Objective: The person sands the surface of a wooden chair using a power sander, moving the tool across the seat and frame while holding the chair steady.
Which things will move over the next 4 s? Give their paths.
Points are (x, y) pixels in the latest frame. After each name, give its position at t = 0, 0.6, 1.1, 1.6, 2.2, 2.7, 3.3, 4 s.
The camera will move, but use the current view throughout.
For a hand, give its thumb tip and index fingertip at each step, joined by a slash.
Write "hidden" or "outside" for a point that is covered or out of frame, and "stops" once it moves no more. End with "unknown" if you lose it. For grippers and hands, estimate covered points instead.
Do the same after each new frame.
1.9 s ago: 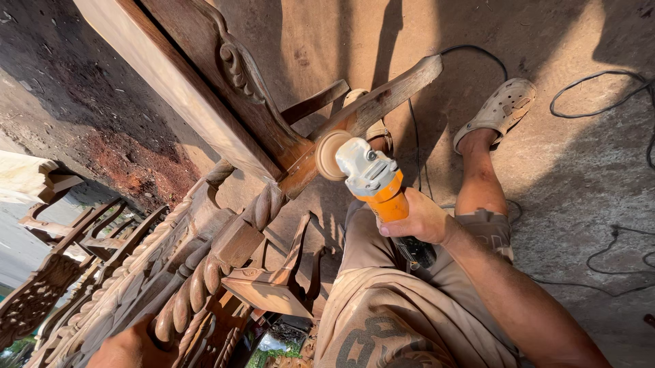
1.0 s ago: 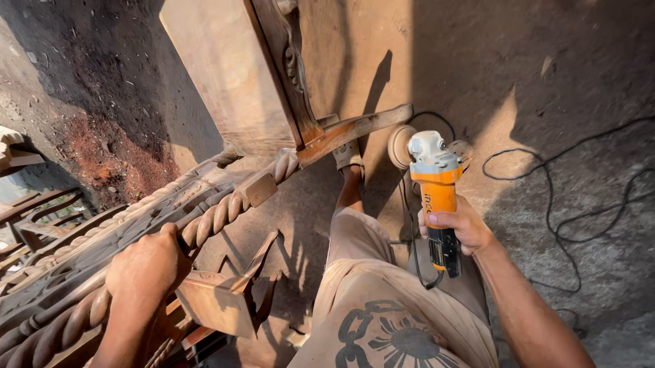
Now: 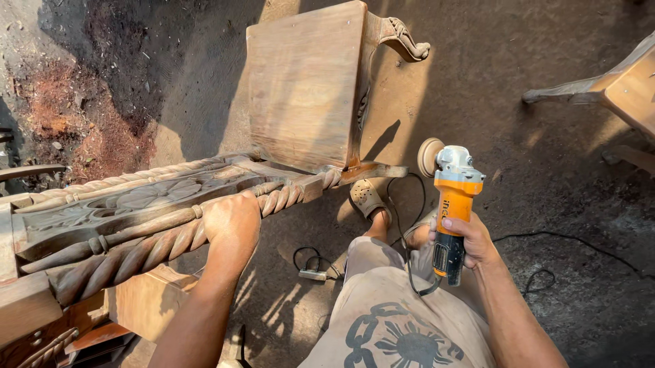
orange power sander: (454, 198) (409, 110) (391, 110) (425, 103) (647, 94) (637, 96) outside outside
carved wooden chair with twisted back posts: (281, 169) (297, 174) (308, 173) (299, 181) (292, 184) (275, 191) (230, 171) (281, 124)
left hand: (245, 206)/(244, 207) (345, 202)/(312, 192) (410, 222)/(378, 179) (376, 224)/(366, 214) (154, 292)/(97, 336) (106, 286)/(42, 317) (85, 300)/(34, 310) (155, 276)/(128, 297)
right hand: (446, 221)/(438, 216) (399, 137)/(395, 136) (376, 133)/(379, 134) (411, 123)/(411, 125) (620, 109)/(608, 113) (615, 119)/(599, 120) (483, 28)/(482, 28) outside

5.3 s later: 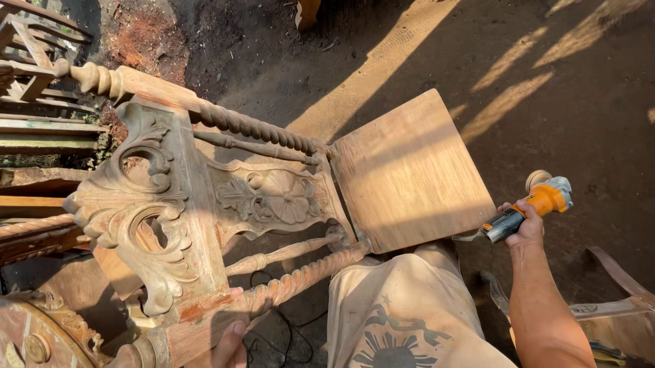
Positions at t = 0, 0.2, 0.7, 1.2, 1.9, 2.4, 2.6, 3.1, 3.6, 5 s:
orange power sander: (537, 203) (544, 213) (561, 227) (511, 267) (440, 324) (477, 330) (483, 324) (435, 267) (412, 229) (418, 194)
carved wooden chair with twisted back posts: (338, 199) (343, 192) (332, 162) (316, 137) (326, 117) (341, 112) (341, 112) (341, 112) (341, 112) (349, 114)
left hand: (237, 306)/(216, 278) (252, 289)/(233, 256) (227, 149)/(215, 122) (221, 8)/outside outside (300, 134)/(291, 108) (379, 273)/(395, 249) (378, 297)/(408, 305) (351, 240)/(374, 248) (401, 159)/(410, 134)
right hand: (517, 202)/(517, 201) (527, 200)/(526, 200) (548, 215)/(534, 211) (503, 233)/(489, 227) (449, 307)/(439, 294) (454, 332)/(455, 322) (462, 329)/(464, 315) (412, 269)/(410, 260) (394, 227)/(398, 219) (397, 191)/(401, 188)

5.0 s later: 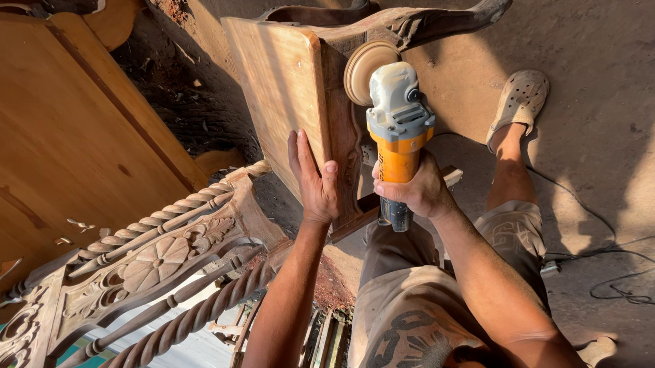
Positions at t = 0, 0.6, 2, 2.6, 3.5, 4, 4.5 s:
orange power sander: (398, 141) (399, 161) (392, 157) (393, 168) (392, 142) (387, 143) (409, 142)
right hand: (379, 188)/(379, 171) (388, 206)/(384, 183) (382, 200)/(380, 179) (392, 211)/(386, 190) (380, 193)/(379, 174) (372, 189)/(372, 168) (390, 186)/(389, 169)

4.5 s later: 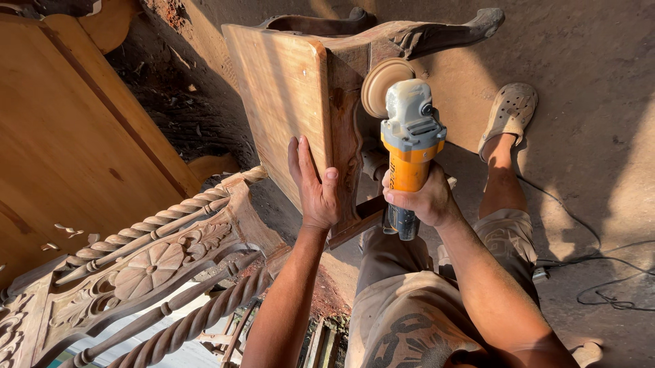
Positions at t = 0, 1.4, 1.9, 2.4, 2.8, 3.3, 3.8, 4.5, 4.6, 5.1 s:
orange power sander: (410, 151) (386, 148) (410, 141) (382, 157) (403, 145) (386, 154) (394, 147) (385, 161) (381, 160) (398, 151)
right hand: (391, 194)/(390, 178) (369, 199)/(370, 180) (386, 184)/(390, 165) (367, 203)/(367, 184) (379, 190)/(383, 170) (369, 200)/(368, 184) (373, 192)/(374, 171) (369, 204)/(369, 186) (369, 208)/(367, 191) (377, 195)/(379, 175)

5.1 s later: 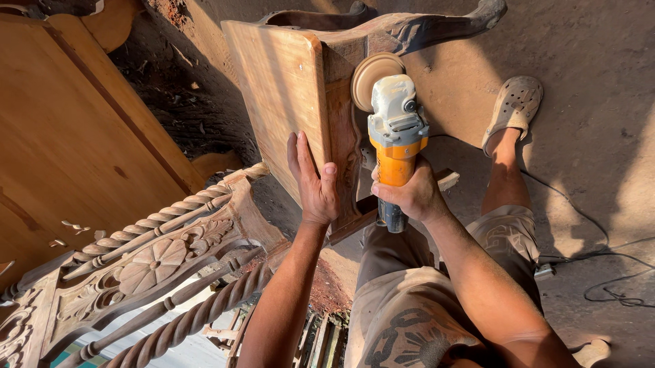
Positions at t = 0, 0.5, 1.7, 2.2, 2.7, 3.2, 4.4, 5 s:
orange power sander: (396, 145) (387, 155) (384, 145) (410, 141) (382, 153) (409, 135) (396, 135) (414, 148)
right hand: (376, 190)/(377, 171) (375, 199)/(373, 181) (369, 195)/(368, 178) (386, 183)/(392, 162) (371, 200)/(371, 180) (389, 179)/(392, 160) (378, 182)/(380, 166) (399, 199)/(397, 181)

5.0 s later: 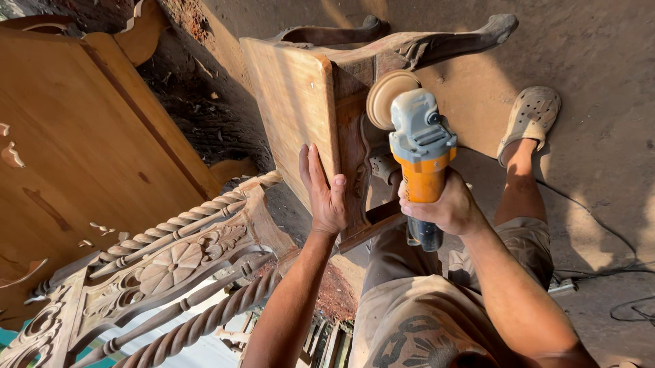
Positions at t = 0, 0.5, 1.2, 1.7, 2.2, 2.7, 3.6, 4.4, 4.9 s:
orange power sander: (422, 160) (389, 155) (401, 152) (390, 158) (410, 145) (395, 151) (390, 150) (399, 152) (407, 143)
right hand: (405, 210)/(405, 192) (373, 202)/(374, 188) (382, 197)/(384, 182) (371, 202)/(373, 185) (385, 187)/(394, 166) (377, 195)/(379, 177) (372, 198)/(373, 181) (380, 200)/(381, 183) (385, 188)/(388, 171)

